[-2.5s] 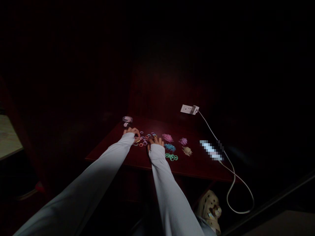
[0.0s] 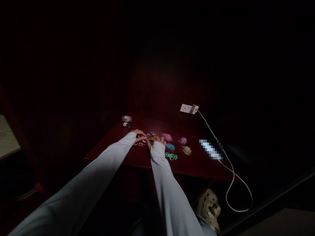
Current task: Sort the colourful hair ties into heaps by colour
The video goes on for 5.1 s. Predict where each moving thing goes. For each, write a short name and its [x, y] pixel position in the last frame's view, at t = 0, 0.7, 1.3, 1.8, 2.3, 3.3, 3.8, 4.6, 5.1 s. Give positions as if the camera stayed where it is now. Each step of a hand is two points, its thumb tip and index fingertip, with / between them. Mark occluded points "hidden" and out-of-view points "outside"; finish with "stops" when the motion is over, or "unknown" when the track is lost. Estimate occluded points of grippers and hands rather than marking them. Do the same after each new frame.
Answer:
pink hair tie: [146, 140] [180, 141] [188, 158] stops
pink hair tie: hidden hidden hidden hidden [142, 138] [147, 138] [151, 140] [190, 160] [190, 160]
right hand: [147, 139]/[147, 140] [184, 139]/[183, 142] [192, 155]/[193, 159] [189, 154]/[189, 155] [188, 153]/[188, 152] [148, 140]/[149, 139] [151, 139]/[151, 141] [192, 157]/[193, 160] [190, 157]/[189, 156]

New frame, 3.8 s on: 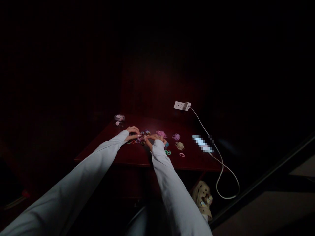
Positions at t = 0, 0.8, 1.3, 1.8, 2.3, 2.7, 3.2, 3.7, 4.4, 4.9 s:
pink hair tie: [145, 138] [183, 154] stops
pink hair tie: hidden hidden hidden [139, 136] [138, 137] [141, 134] [142, 134] [156, 138] [186, 153] [185, 154]
left hand: [140, 135]/[139, 137] [138, 136]/[136, 136] [137, 134]/[135, 135] [136, 137]/[138, 135] [139, 139]/[138, 138] [140, 133]/[139, 135] [141, 134]/[139, 136] [138, 130]/[136, 132] [136, 130]/[134, 133] [135, 131]/[133, 133]
right hand: [144, 137]/[145, 139] [185, 152]/[186, 155] [183, 152]/[182, 151] [160, 142]/[159, 141] [152, 144]/[150, 142] [146, 142]/[145, 137] [143, 136]/[142, 133] [159, 136]/[159, 138] [186, 151]/[188, 154] [186, 149]/[187, 153]

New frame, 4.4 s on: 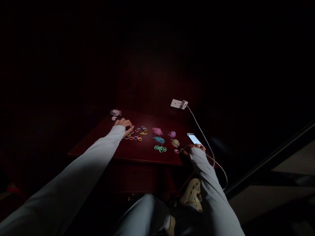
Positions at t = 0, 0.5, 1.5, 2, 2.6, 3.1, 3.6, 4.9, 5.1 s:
pink hair tie: hidden hidden [132, 131] [132, 131] [131, 128] [134, 132] [165, 135] hidden hidden
left hand: [133, 126]/[131, 129] [132, 126]/[130, 129] [127, 132]/[126, 132] [129, 131]/[127, 131] [131, 128]/[130, 128] [133, 131]/[133, 132] [130, 127]/[129, 129] [129, 130]/[128, 131] [128, 129]/[128, 130]
right hand: [182, 148]/[183, 151] [182, 146]/[183, 150] [144, 140]/[143, 138] [141, 141]/[140, 140] [141, 138]/[139, 137] [135, 133]/[134, 134] [165, 133]/[165, 135] [176, 146]/[176, 147] [173, 146]/[173, 147]

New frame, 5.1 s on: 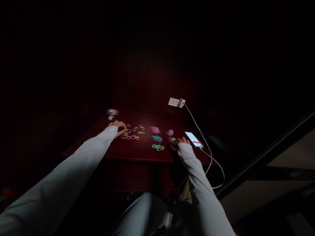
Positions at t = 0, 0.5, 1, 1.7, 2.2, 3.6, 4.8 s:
pink hair tie: [128, 126] [128, 126] [128, 126] [128, 126] hidden [136, 133] [180, 149]
left hand: [126, 129]/[125, 130] [119, 125]/[120, 125] [121, 127]/[121, 127] [124, 126]/[124, 126] unknown
right hand: [171, 145]/[171, 146] [158, 132]/[157, 132] [142, 131]/[140, 129] [144, 131]/[141, 130] [145, 131]/[141, 130] [135, 133]/[136, 135] [180, 148]/[181, 149]

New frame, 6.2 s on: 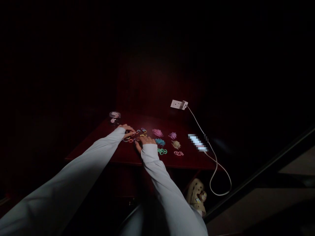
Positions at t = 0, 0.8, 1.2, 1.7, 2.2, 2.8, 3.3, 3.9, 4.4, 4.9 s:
right hand: [136, 142]/[136, 139] [137, 136]/[137, 137] [137, 137]/[137, 137] [139, 136]/[139, 137] [141, 137]/[140, 137] [143, 136]/[142, 137] [142, 136]/[141, 136] [143, 136]/[142, 136] [142, 136]/[141, 137] [141, 140]/[141, 140]

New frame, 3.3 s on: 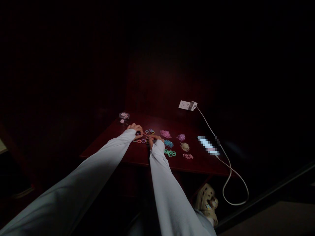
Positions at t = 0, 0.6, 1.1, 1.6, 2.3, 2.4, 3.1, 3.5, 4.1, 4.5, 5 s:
orange hair tie: [148, 137] [148, 137] [148, 137] [149, 139] [170, 161] [170, 161] hidden hidden hidden hidden [169, 161]
orange hair tie: hidden hidden hidden hidden hidden hidden hidden hidden [146, 141] [157, 143] [172, 160]
left hand: [142, 135]/[141, 135] [142, 135]/[143, 134] [143, 135]/[141, 136] [144, 134]/[141, 134] [143, 134]/[141, 134] [144, 134]/[141, 134] [147, 142]/[146, 140] [148, 144]/[145, 142] [144, 133]/[141, 135] [143, 134]/[140, 136] [143, 136]/[140, 137]
right hand: [150, 137]/[149, 137] [151, 137]/[149, 137] [150, 137]/[149, 137] [149, 141]/[149, 141] [169, 159]/[169, 158] [168, 159]/[168, 157] [160, 148]/[159, 148] [151, 147]/[150, 144] [146, 145]/[146, 145] [156, 145]/[157, 145] [171, 160]/[173, 160]

